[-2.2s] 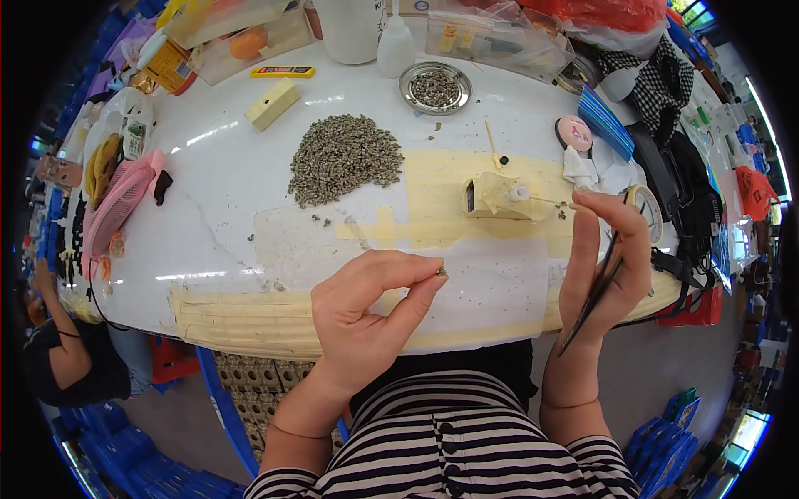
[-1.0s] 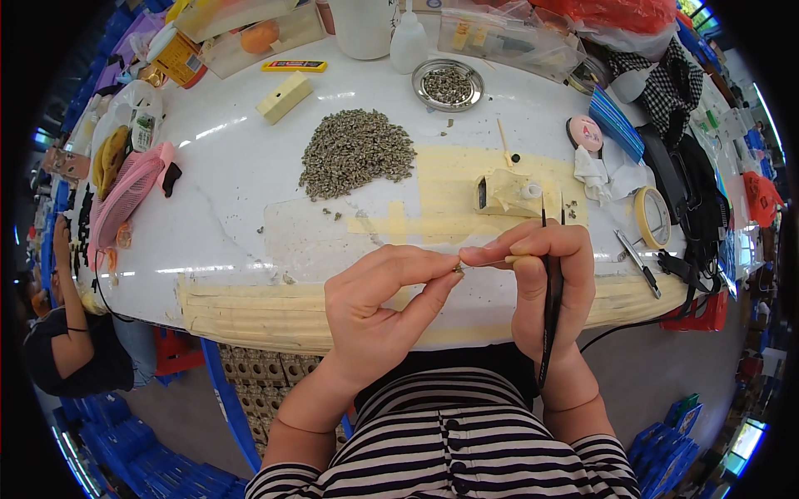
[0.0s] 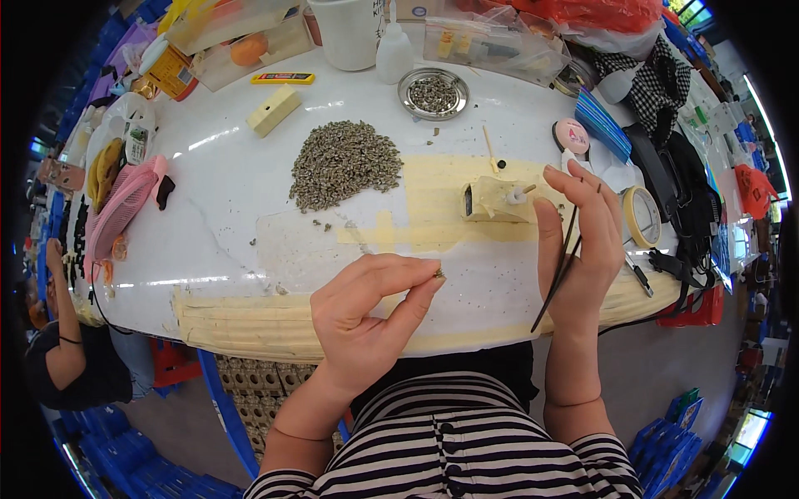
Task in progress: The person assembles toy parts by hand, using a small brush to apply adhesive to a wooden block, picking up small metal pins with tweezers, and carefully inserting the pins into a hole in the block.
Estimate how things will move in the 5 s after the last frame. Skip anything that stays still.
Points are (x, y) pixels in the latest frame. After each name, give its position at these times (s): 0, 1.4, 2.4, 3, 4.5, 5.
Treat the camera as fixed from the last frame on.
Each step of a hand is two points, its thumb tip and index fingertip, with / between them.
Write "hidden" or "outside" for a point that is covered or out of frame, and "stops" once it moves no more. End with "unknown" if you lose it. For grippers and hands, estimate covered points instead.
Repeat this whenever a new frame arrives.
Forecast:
black tweezers: (558, 274) (537, 298) (529, 317) (526, 319) (520, 319) (522, 332)
tiny metal part: (439, 272) (462, 294) (454, 282) stops
left hand: (431, 283)/(432, 266) (447, 303)/(456, 286) (439, 287)/(443, 271) stops
right hand: (540, 201)/(558, 194) (465, 298)/(500, 278) (467, 292)/(489, 286) (472, 295)/(485, 289) (469, 300)/(484, 295) (473, 300)/(485, 300)

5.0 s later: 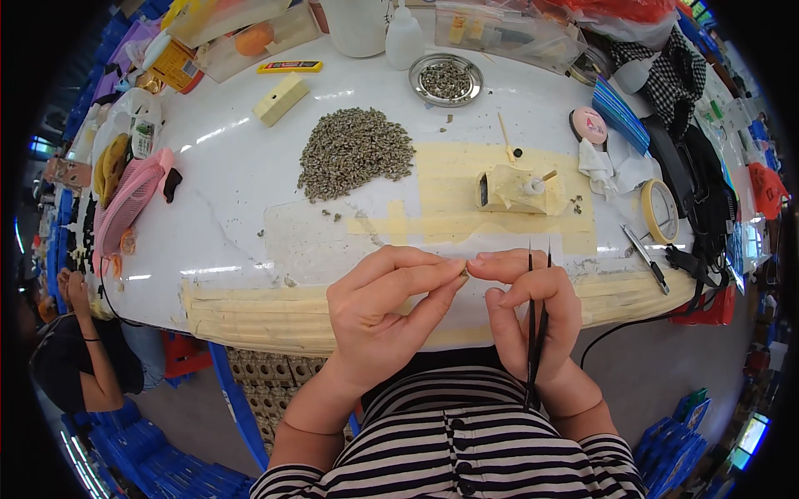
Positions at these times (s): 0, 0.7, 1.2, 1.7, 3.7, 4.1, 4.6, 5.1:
black tweezers: (537, 329) (533, 333) (534, 333) (547, 317) (531, 345) (545, 324) (539, 343) (547, 320)
right hand: (487, 294)/(500, 295) (484, 297)/(500, 300) (485, 296)/(501, 300) (492, 296)/(510, 289) (491, 305)/(508, 311) (493, 297)/(508, 292) (489, 307)/(506, 310) (492, 300)/(507, 290)

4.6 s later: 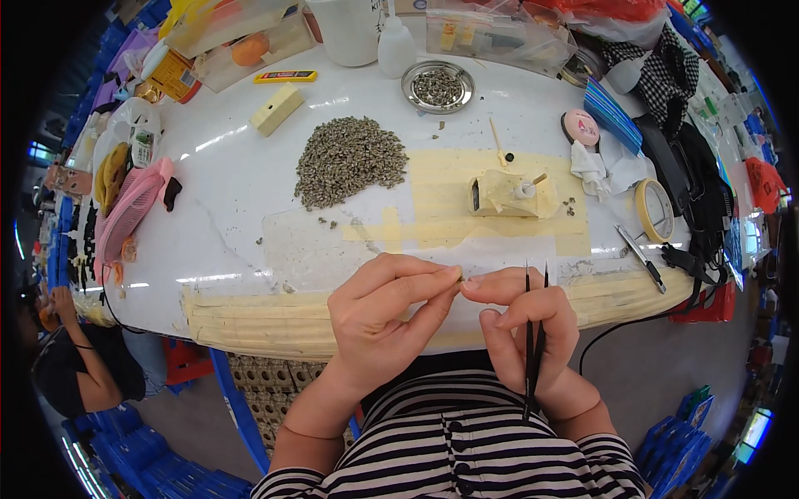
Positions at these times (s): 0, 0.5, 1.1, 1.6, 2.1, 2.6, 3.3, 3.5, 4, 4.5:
black tweezers: (533, 344) (541, 321) (534, 341) (541, 325) (534, 343) (543, 334) (530, 333) (539, 324) stops
tiny metal part: (462, 279) (465, 286) (463, 280) (466, 283) (466, 282) (467, 284) (465, 282) (469, 285) (468, 282) (279, 250)
left hand: (445, 286)/(453, 269) (451, 293)/(460, 276) (450, 290)/(456, 272) (452, 292)/(458, 274) (449, 290)/(457, 275) (451, 291)/(459, 274) (451, 292)/(460, 274) (452, 293)/(461, 276) (451, 294)/(458, 277) (278, 262)/(275, 252)
right hand: (483, 309)/(499, 312) (486, 302)/(501, 293) (483, 308)/(500, 309) (486, 305)/(507, 294) (482, 308)/(500, 306) (486, 312)/(508, 305) (480, 304)/(496, 300) (486, 307)/(508, 299) (488, 303)/(510, 296) (490, 298)/(510, 292)

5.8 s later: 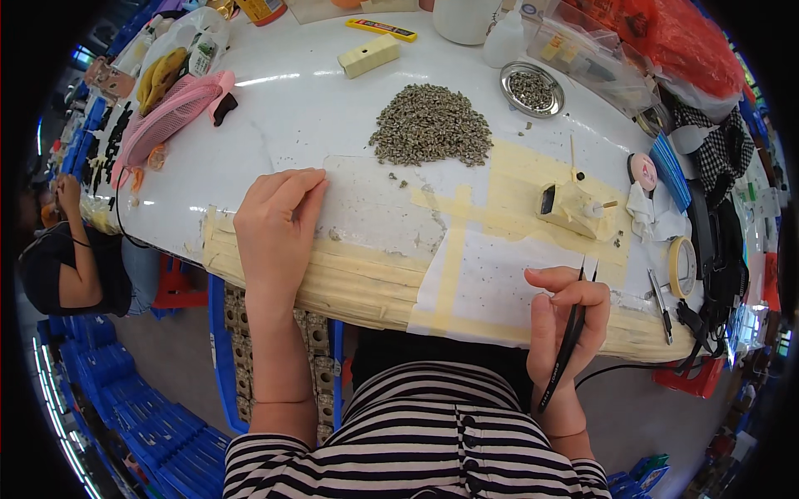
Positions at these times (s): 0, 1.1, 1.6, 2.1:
black tweezers: (572, 333) (593, 353) (643, 362) (636, 324)
left hand: (317, 183)/(316, 171) (398, 236)/(408, 220) (414, 308)/(414, 285) (412, 331)/(421, 321)
right hand: (535, 297)/(556, 298) (574, 333)/(594, 319) (650, 321)/(647, 315) (651, 302)/(653, 293)

